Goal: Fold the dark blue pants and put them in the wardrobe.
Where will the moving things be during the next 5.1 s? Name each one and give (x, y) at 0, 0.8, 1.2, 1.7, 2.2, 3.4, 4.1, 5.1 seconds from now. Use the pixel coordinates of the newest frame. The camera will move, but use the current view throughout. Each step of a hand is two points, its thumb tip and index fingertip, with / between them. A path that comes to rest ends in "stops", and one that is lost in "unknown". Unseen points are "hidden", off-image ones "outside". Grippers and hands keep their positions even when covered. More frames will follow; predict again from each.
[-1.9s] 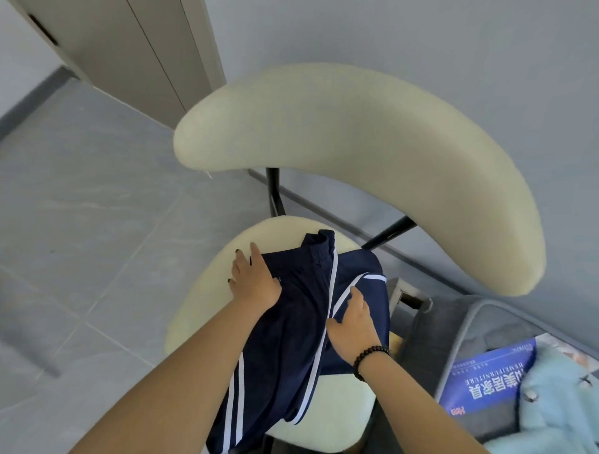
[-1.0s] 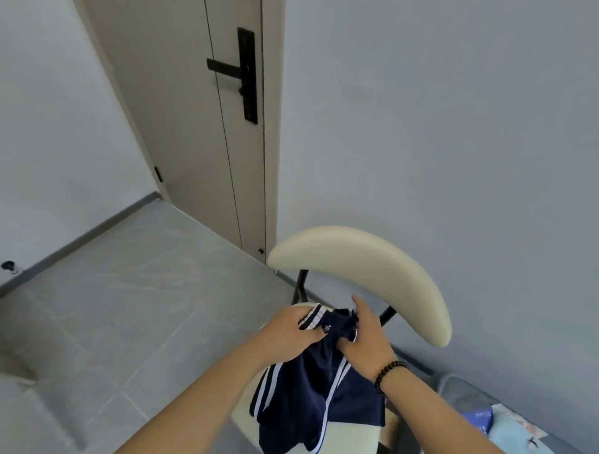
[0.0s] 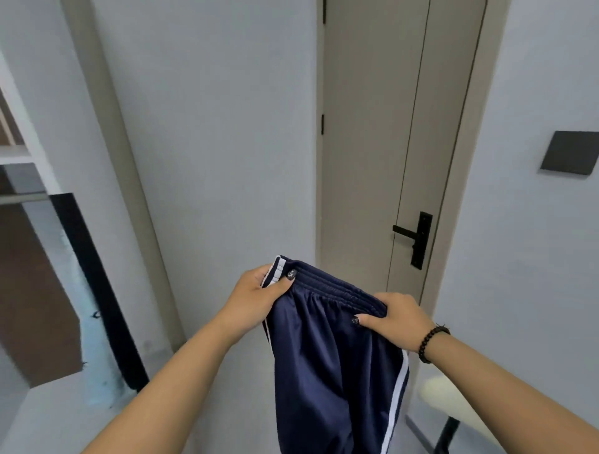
dark blue pants with white stripes: (332, 365) (175, 430) outside outside hidden outside outside outside
left hand: (293, 273)/(299, 281) (37, 394)/(58, 394) outside unknown
right hand: (355, 316)/(365, 320) (191, 364)/(221, 343) (67, 409)/(68, 396) outside unknown

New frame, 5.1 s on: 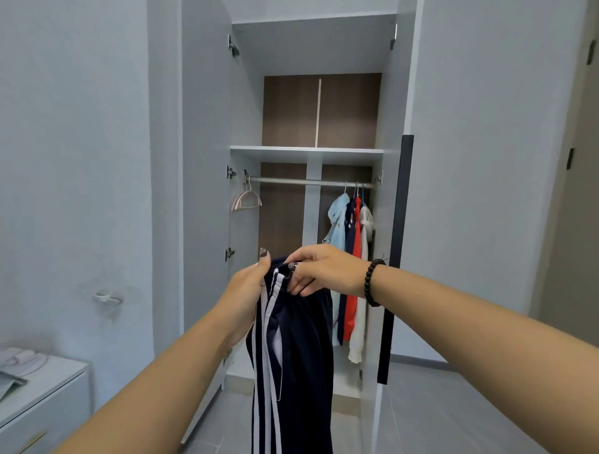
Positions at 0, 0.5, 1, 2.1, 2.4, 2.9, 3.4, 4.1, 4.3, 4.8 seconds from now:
dark blue pants with white stripes: (298, 356) (219, 342) (138, 363) outside outside outside outside outside outside outside
left hand: (269, 254)/(293, 269) (198, 279)/(214, 255) (133, 238)/(148, 216) outside outside outside outside outside outside outside
right hand: (296, 270)/(284, 268) (243, 258)/(236, 225) (196, 251)/(203, 238) outside outside outside outside outside outside outside

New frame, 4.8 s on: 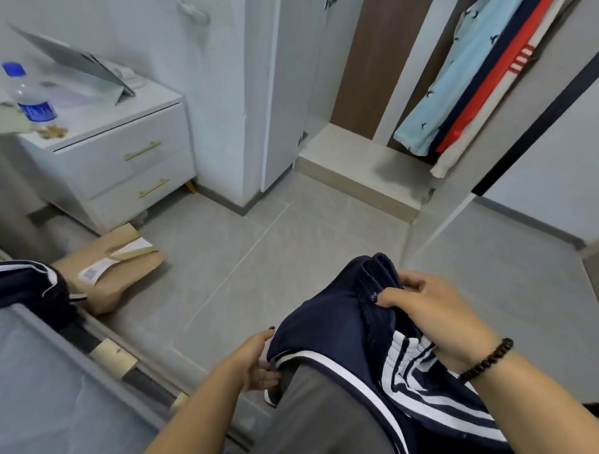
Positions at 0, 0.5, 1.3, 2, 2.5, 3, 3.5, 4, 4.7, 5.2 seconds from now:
dark blue pants with white stripes: (360, 351) (366, 346) (471, 288) outside (479, 452) (495, 428) (400, 294) (296, 156) (423, 295) outside
left hand: (279, 334)/(273, 356) (272, 322)/(274, 319) (448, 241)/(455, 216) outside/(573, 452) (450, 442)/(506, 433) (499, 434)/(478, 372) (399, 347)/(388, 301) (235, 158)/(217, 100) (303, 389)/(368, 302) outside
right hand: (374, 300)/(367, 286) (374, 303)/(370, 300) (572, 255)/(566, 240) (523, 393)/(496, 386) (483, 417)/(484, 407) (471, 368)/(464, 372) (430, 231)/(429, 227) (375, 13)/outside (510, 226)/(517, 233) outside

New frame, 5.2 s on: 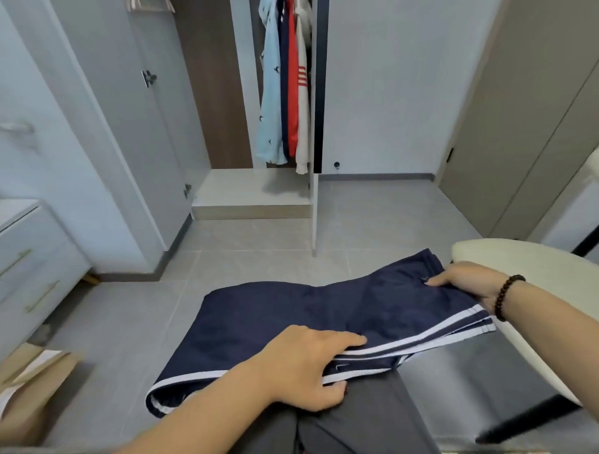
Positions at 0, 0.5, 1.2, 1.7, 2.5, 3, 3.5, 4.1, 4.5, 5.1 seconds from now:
dark blue pants with white stripes: (323, 318) (315, 323) (211, 335) (205, 327) (191, 342) (197, 344) (210, 351) (206, 352) (197, 353) (203, 347)
left hand: (343, 378)/(367, 333) (285, 331)/(279, 295) (147, 289)/(189, 298) (178, 308)/(167, 302) (170, 324)/(160, 305) (161, 336)/(131, 310) (255, 291)/(238, 297) (232, 282)/(222, 284) (224, 275)/(213, 276) (178, 305)/(140, 290)
right hand: (428, 291)/(422, 294) (389, 239)/(394, 241) (185, 280)/(202, 267) (223, 317)/(227, 295) (217, 358)/(203, 350) (232, 330)/(231, 334) (230, 338)/(229, 322) (241, 333)/(256, 336) (244, 348)/(254, 342) (243, 322)/(249, 329)

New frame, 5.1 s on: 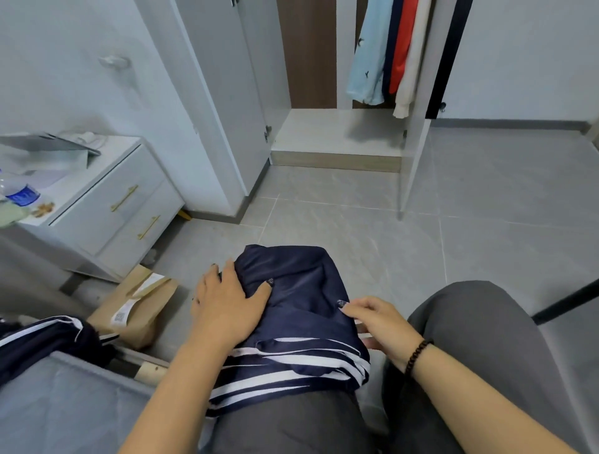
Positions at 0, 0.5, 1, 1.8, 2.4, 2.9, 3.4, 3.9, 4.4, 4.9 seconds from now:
dark blue pants with white stripes: (292, 328) (304, 313) (330, 259) outside outside outside outside outside outside outside
left hand: (268, 278)/(229, 253) (255, 304)/(264, 316) (295, 242)/(292, 245) outside outside outside outside outside outside outside
right hand: (336, 307)/(341, 315) (340, 304)/(335, 301) (362, 256)/(362, 247) outside outside outside outside outside outside outside

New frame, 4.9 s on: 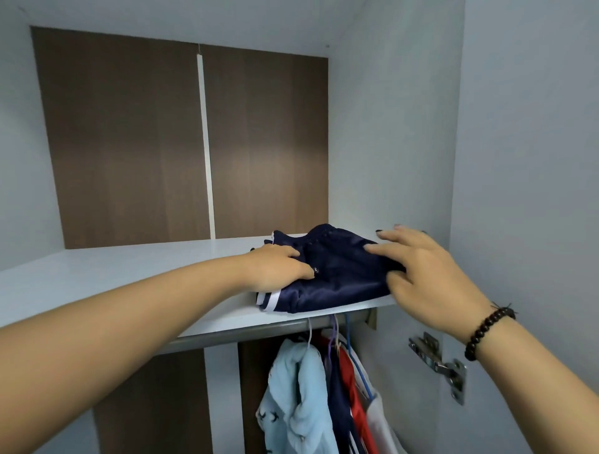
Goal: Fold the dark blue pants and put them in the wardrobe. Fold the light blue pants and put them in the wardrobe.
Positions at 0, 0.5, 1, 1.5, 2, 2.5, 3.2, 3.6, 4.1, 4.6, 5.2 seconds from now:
dark blue pants with white stripes: (329, 270) (347, 256) (354, 257) (354, 257) (354, 257) (354, 257) hidden hidden hidden hidden hidden
left hand: (316, 272)/(302, 275) (319, 256)/(319, 254) (323, 298)/(302, 252) outside/(347, 453) unknown
right hand: (393, 265)/(363, 236) (358, 268)/(352, 260) (380, 291)/(378, 264) outside/(444, 451) unknown

